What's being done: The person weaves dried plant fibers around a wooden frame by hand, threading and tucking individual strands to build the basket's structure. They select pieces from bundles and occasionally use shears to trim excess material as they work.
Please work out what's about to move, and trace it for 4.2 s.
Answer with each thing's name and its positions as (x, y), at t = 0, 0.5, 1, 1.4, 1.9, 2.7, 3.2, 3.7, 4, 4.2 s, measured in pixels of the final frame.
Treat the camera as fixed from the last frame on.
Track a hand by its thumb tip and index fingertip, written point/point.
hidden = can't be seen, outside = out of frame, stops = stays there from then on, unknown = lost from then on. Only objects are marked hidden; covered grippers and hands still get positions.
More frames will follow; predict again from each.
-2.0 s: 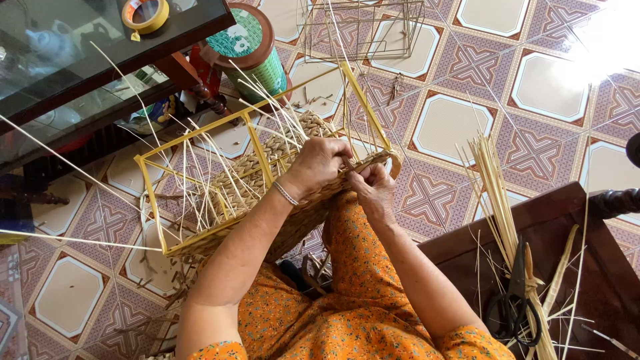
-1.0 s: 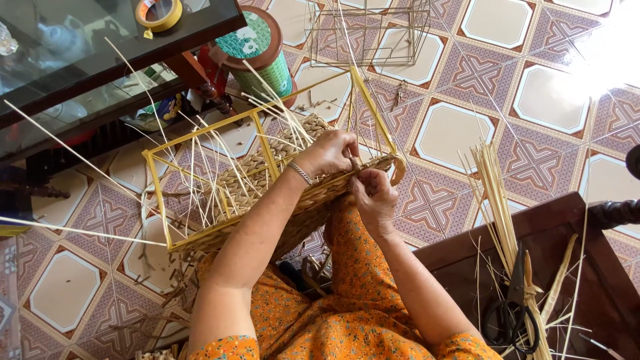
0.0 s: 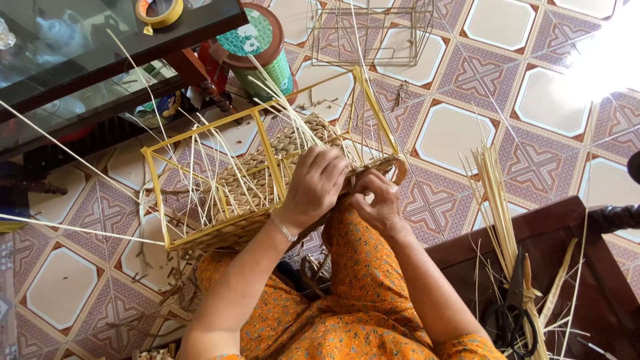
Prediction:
left hand: (348, 170)/(345, 159) (343, 173)/(345, 165) (356, 168)/(347, 169) (337, 172)/(353, 166) (341, 170)/(342, 167) (346, 172)/(350, 169) (345, 172)/(350, 163) (348, 174)/(354, 161) (346, 177)/(352, 166) (335, 178)/(352, 151)
right hand: (360, 192)/(361, 193) (356, 202)/(357, 200) (364, 175)/(363, 168) (357, 181)/(357, 165) (359, 180)/(359, 169) (348, 183)/(353, 190) (348, 183)/(355, 191) (348, 183)/(356, 184) (345, 185)/(352, 186) (348, 190)/(350, 191)

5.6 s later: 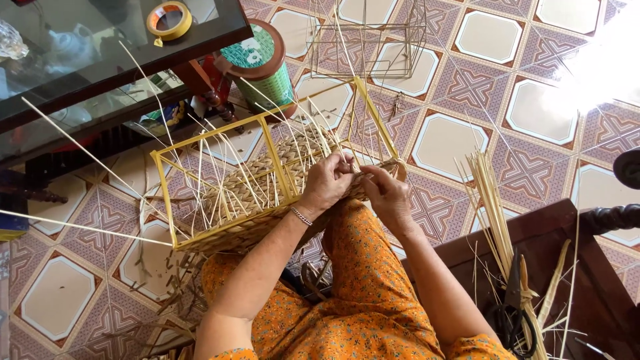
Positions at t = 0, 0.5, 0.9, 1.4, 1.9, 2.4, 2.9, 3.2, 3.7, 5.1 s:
left hand: (352, 173)/(352, 162) (341, 172)/(355, 162) (343, 174)/(344, 174) (341, 170)/(343, 174) (343, 175)/(346, 176) (343, 179)/(338, 182) (343, 181)/(341, 183) (351, 179)/(338, 190) (357, 170)/(356, 173) (350, 162)/(354, 155)
right hand: (364, 180)/(362, 169) (355, 187)/(354, 171) (358, 185)/(364, 175) (352, 187)/(360, 191) (351, 188)/(360, 189) (349, 189)/(357, 184) (354, 190)/(357, 191) (352, 194)/(354, 190) (357, 186)/(355, 188) (404, 155)/(398, 152)

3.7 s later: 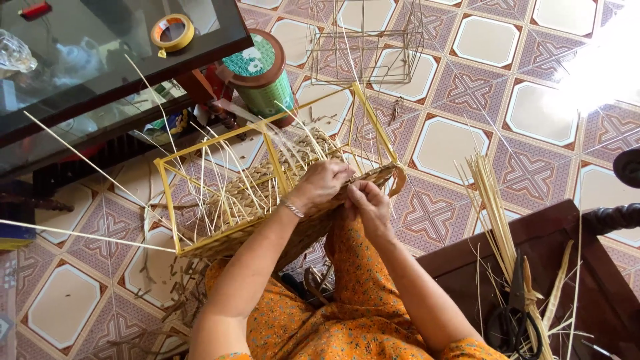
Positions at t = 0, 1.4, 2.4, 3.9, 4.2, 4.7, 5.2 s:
partly woven basket with yellow frame: (279, 186) (277, 186) (285, 186) (299, 180) (286, 178) (291, 172) (277, 184)
left hand: (351, 172)/(350, 176) (344, 165)/(348, 157) (208, 248)/(215, 242) (244, 248)/(247, 236) (247, 264)/(220, 239) outside outside
right hand: (351, 189)/(349, 191) (397, 157)/(391, 154) (367, 158)/(369, 139) (328, 193)/(331, 186) (333, 179)/(335, 175) (352, 154)/(348, 154) (353, 176)/(359, 183)

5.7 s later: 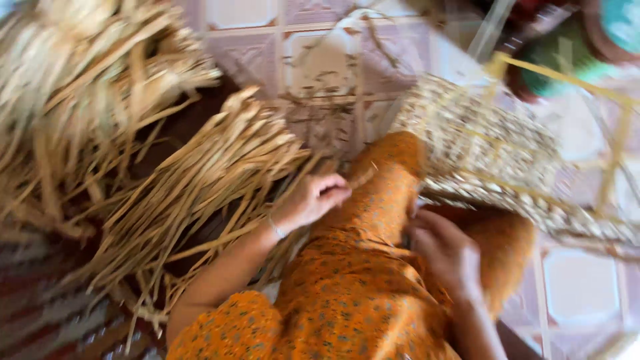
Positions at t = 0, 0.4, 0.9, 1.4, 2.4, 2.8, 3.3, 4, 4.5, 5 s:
partly woven basket with yellow frame: (555, 170) (555, 170) (555, 170) (555, 170) (577, 181) (561, 180) (574, 177) (570, 177) (577, 179) (575, 180)
long tan dried fiber strand: (325, 205) (462, 230) (494, 240) (505, 253) (492, 255) (482, 255) (478, 247) (465, 255) (431, 222) (543, 274)
left hand: (347, 193)/(347, 193) (410, 221)/(408, 219) (407, 200)/(422, 193) (438, 233)/(436, 224) (438, 176)/(439, 178) (434, 179)/(434, 178) (435, 161)/(429, 156) (405, 169)/(407, 173) (438, 189)/(443, 182) (427, 186)/(440, 182)
right hand: (418, 229)/(419, 213) (564, 258)/(549, 250) (603, 291)/(596, 290) (449, 242)/(457, 228) (433, 187)/(430, 194) (429, 185)/(424, 192) (437, 190)/(447, 174) (433, 197)/(444, 186) (427, 223)/(435, 211) (510, 255)/(500, 247)

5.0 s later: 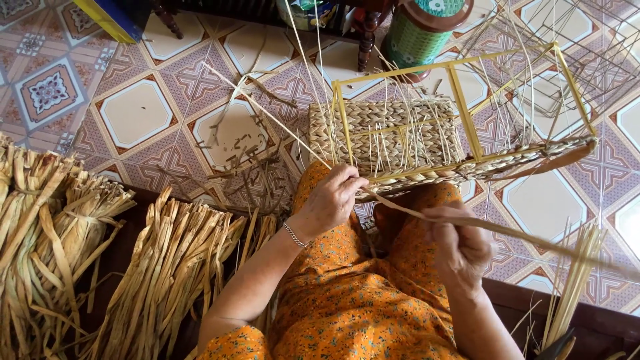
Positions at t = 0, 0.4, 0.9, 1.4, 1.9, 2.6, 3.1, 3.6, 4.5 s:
long tan dried fiber strand: (475, 224) (356, 218) (339, 225) (349, 205) (356, 196) (365, 194) (364, 208) (373, 225) (374, 211)
left hand: (356, 189)/(364, 181) (359, 184)/(347, 155) (353, 171)/(356, 163) (362, 170)/(357, 169) (363, 170)/(362, 165) (367, 180)/(364, 175) (356, 180)/(356, 154) (356, 181)/(354, 179) (360, 180)/(358, 175)
right hand: (437, 222)/(425, 219) (370, 233)/(367, 246) (366, 189)/(369, 190) (367, 185)/(370, 194) (366, 185)/(373, 190) (368, 188)/(375, 185) (368, 210)/(361, 205) (374, 249)/(378, 246) (371, 208)/(376, 209)

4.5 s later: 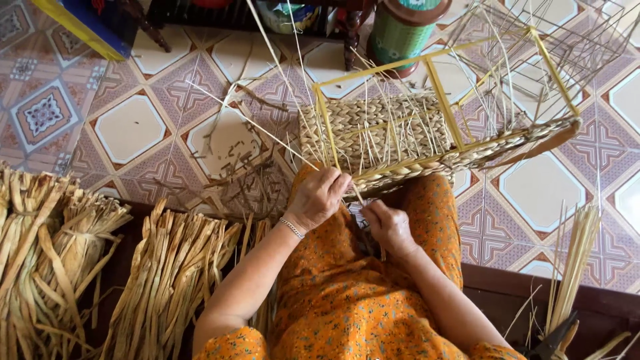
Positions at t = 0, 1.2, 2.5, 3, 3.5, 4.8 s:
long tan dried fiber strand: (367, 211) (326, 210) (348, 182) (347, 186) (389, 223) (407, 222)
left hand: (351, 182)/(348, 177) (353, 171)/(357, 161) (355, 181)/(353, 176) (357, 183)/(350, 178) (352, 185)/(356, 180) (360, 184)/(349, 184)
right hand: (364, 209)/(370, 209) (380, 194)/(370, 193) (366, 192)/(364, 183) (359, 192)/(362, 193) (389, 238)/(388, 229) (414, 223)/(409, 217)

